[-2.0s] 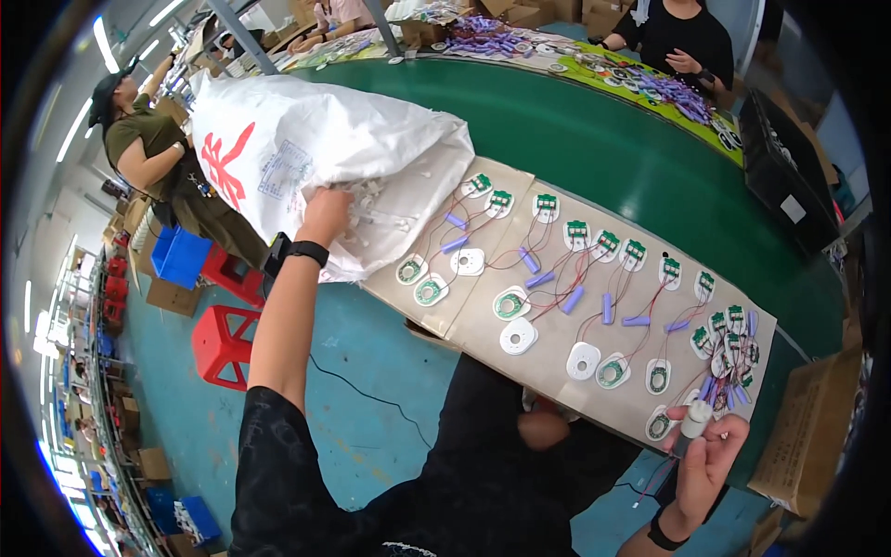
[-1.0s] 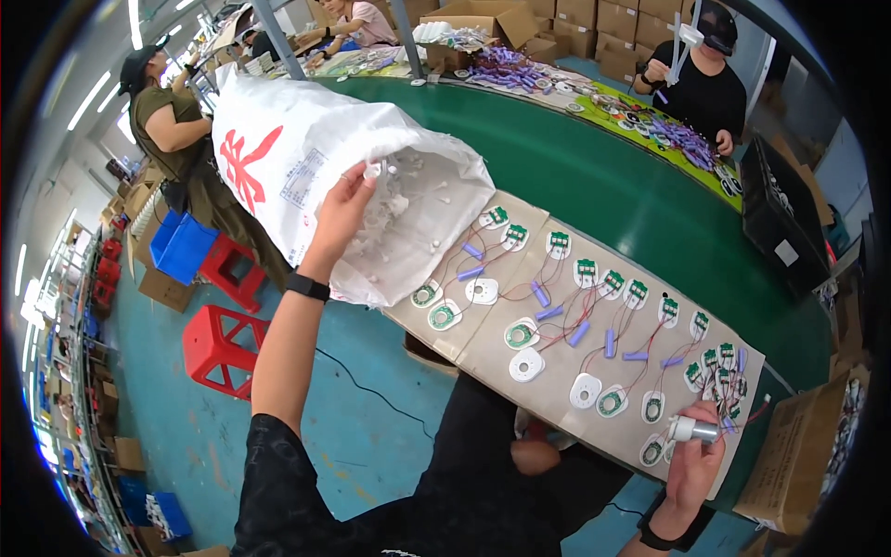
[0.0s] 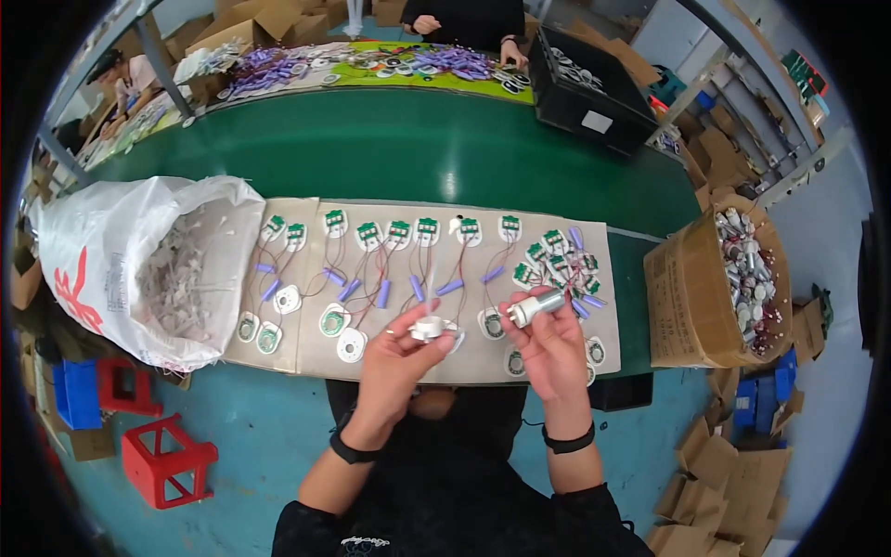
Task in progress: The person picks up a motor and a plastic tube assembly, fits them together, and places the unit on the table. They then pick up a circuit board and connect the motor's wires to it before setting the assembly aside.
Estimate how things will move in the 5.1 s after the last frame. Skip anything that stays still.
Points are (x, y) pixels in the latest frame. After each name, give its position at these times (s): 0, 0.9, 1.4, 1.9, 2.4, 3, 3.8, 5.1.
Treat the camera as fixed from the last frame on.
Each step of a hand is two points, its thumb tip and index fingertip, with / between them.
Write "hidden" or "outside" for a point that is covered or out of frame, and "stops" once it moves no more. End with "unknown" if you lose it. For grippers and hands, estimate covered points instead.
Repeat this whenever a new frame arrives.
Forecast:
silver and white pump motor: (537, 306) (483, 336) (465, 355) (514, 343) (670, 278) (679, 189) (519, 172) hidden
white plastic tube assembly: (427, 329) (421, 340) (409, 359) (474, 359) (608, 308) (629, 248) (516, 184) hidden
green circuit board with purple battery: (510, 227) (510, 227) (510, 227) (510, 227) (510, 227) (506, 233) (460, 151) (473, 151)
left hand: (446, 338)/(431, 299) (447, 356)/(430, 314) (435, 372)/(417, 335) (475, 380)/(473, 340) (466, 221)/(469, 217) (501, 236)/(511, 222) (455, 149)/(449, 141) (466, 157)/(467, 143)
right hand: (541, 313)/(534, 290) (472, 346)/(481, 322) (452, 370)/(461, 342) (538, 299)/(516, 293) (709, 188)/(683, 185) (701, 115)/(679, 99) (515, 138)/(511, 139) (484, 159)/(483, 150)

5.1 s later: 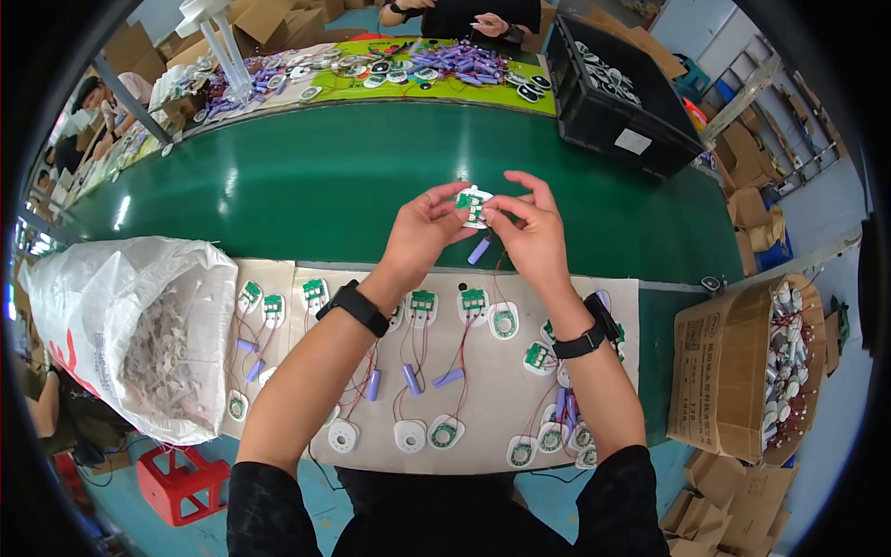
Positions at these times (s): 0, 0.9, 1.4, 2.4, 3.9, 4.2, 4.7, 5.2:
silver and white pump motor: hidden hidden hidden (502, 245) (442, 176) stops
white plastic tube assembly: hidden hidden hidden (479, 242) (463, 189) stops
green circuit board with purple battery: (473, 207) (471, 206) (467, 207) (461, 187) (403, 149) stops
white plastic tube assembly: hidden hidden hidden hidden hidden hidden (167, 350) (207, 439)
left hand: (465, 213)/(467, 189) (463, 209)/(464, 185) (459, 211)/(459, 187) (450, 201)/(449, 183) (186, 351)/(181, 325) (169, 354)/(162, 334) (167, 365)/(160, 347) (192, 444)/(208, 418)
right hand: (489, 215)/(488, 203) (483, 213)/(482, 203) (481, 218)/(477, 208) (480, 188)/(477, 182) (788, 386)/(791, 369) (781, 330)/(790, 311) (779, 334)/(781, 314) (796, 341)/(802, 319)

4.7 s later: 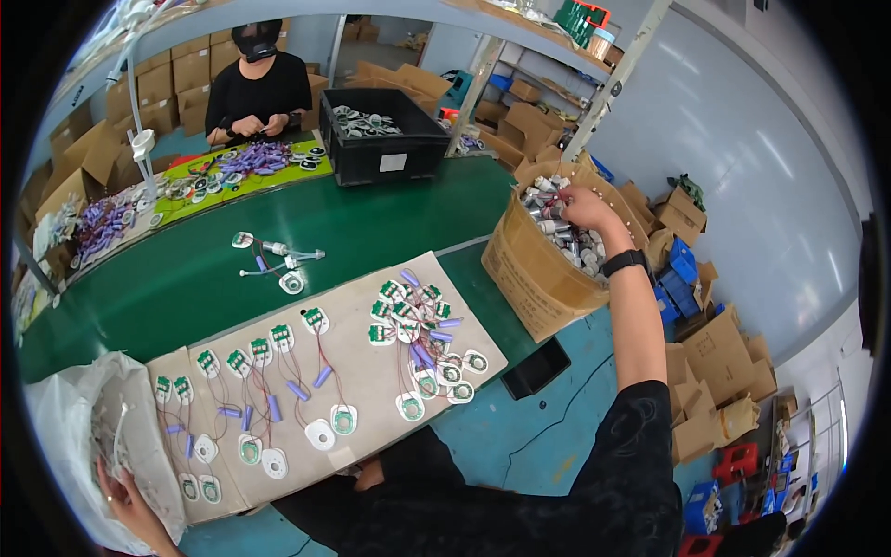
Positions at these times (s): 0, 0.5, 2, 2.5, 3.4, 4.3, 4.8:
silver and white pump motor: (565, 199) (567, 190) (323, 387) (330, 393) (321, 400) (385, 193) (398, 205)
white plastic tube assembly: (117, 462) (174, 508) (304, 452) (323, 438) (319, 440) (362, 267) (429, 207)
left hand: (122, 475)/(111, 464) (163, 513)/(168, 492) (288, 449)/(289, 427) (308, 432)/(307, 422) (310, 433)/(305, 421) (251, 459)/(226, 428) (302, 329)/(299, 313)
right hand: (563, 213)/(558, 202) (572, 204)/(570, 188) (343, 381)/(317, 378) (341, 380)/(324, 382) (321, 396)/(318, 390) (380, 162)/(366, 162) (385, 194)/(385, 195)

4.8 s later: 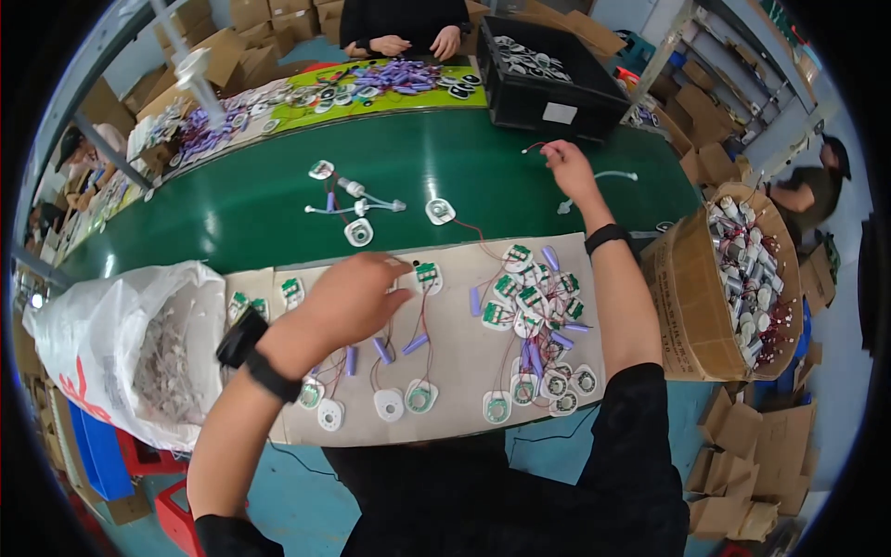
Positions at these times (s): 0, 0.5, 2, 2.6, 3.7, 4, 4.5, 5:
silver and white pump motor: (568, 167) (566, 178) hidden hidden (441, 201) (400, 187) (363, 114) (363, 114)
white plastic tube assembly: (596, 178) (564, 204) (461, 193) hidden (455, 201) (419, 187) (407, 188) (407, 188)
green circuit board with purple battery: (518, 258) (514, 251) (419, 161) (415, 163) (390, 169) (345, 172) (342, 183) (342, 183)
left hand: (405, 296)/(408, 273) (505, 252)/(517, 237) (424, 169)/(423, 167) (407, 166)/(409, 149) (385, 169)/(382, 160) (345, 165)/(342, 160) (326, 511)/(332, 491) (298, 473)/(308, 477)
right hand: (548, 148)/(548, 148) (558, 147)/(558, 150) (434, 170)/(431, 168) (429, 169)/(428, 162) (442, 169)/(441, 154) (531, 192)/(526, 172) (643, 376)/(637, 331) (435, 241)/(434, 223)

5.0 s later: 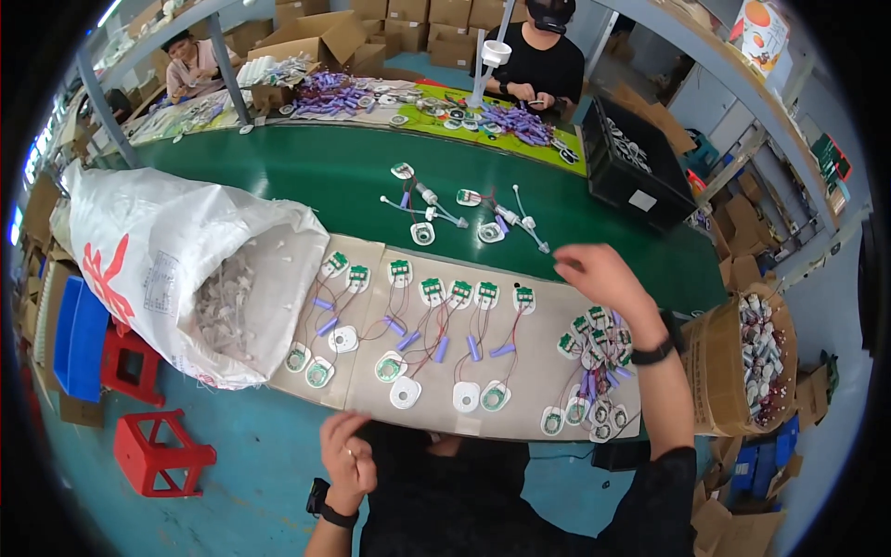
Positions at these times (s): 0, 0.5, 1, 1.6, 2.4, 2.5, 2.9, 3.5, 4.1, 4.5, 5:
white plastic tube assembly: (528, 223) (539, 184) (545, 158) (487, 158) (487, 158) (487, 158) (487, 158) (487, 158) hidden hidden hidden
green circuit board with purple battery: (469, 198) (463, 202) (518, 156) (463, 152) (463, 152) (463, 152) (463, 152) (463, 152) hidden hidden hidden
silver and white pump motor: hidden hidden hidden hidden (763, 371) (762, 373) (814, 361) (647, 341) (650, 381) (637, 380) (585, 355)
white plastic tube assembly: hidden hidden hidden hidden hidden hidden hidden hidden hidden (235, 275) (350, 324)
left hand: (363, 441)/(366, 449) (360, 383)/(329, 356) (375, 380)/(343, 349) (357, 374)/(325, 348) (363, 364)/(316, 342) (358, 360)/(317, 342) (362, 363)/(334, 340) (251, 347)/(239, 327) (246, 292)/(240, 273) (240, 285)/(232, 270) (326, 320)/(358, 301)
right hand: (558, 271)/(558, 258) (480, 211)/(485, 203) (526, 132)/(539, 130) (754, 273)/(757, 282) (768, 380)/(770, 363) (762, 381)/(763, 362) (815, 364)/(821, 357) (662, 342)/(658, 310) (639, 402)/(652, 360) (624, 404)/(635, 362) (579, 378)/(584, 337)

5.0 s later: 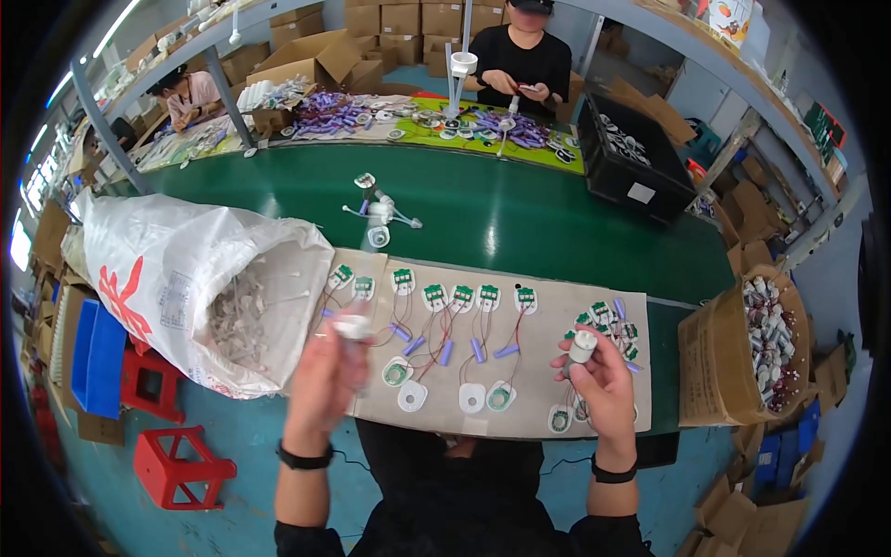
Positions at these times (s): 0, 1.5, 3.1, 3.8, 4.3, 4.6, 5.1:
silver and white pump motor: (582, 347) (607, 383) hidden (598, 336) (576, 331) (572, 331) (566, 334)
white plastic tube assembly: (351, 327) (508, 446) hidden (540, 383) (534, 366) (532, 362) (528, 360)
left hand: (328, 323)/(359, 306) (507, 423)/(518, 420) (558, 389)/(562, 384) (540, 359)/(546, 351) (536, 343)/(538, 337) (535, 343)/(535, 333) (533, 343)/(532, 332)
right hand: (576, 371)/(580, 329) (616, 399)/(599, 354) (691, 329)/(667, 317) (607, 340)/(595, 323) (586, 332)/(573, 319) (582, 330)/(569, 322) (568, 335)/(568, 327)

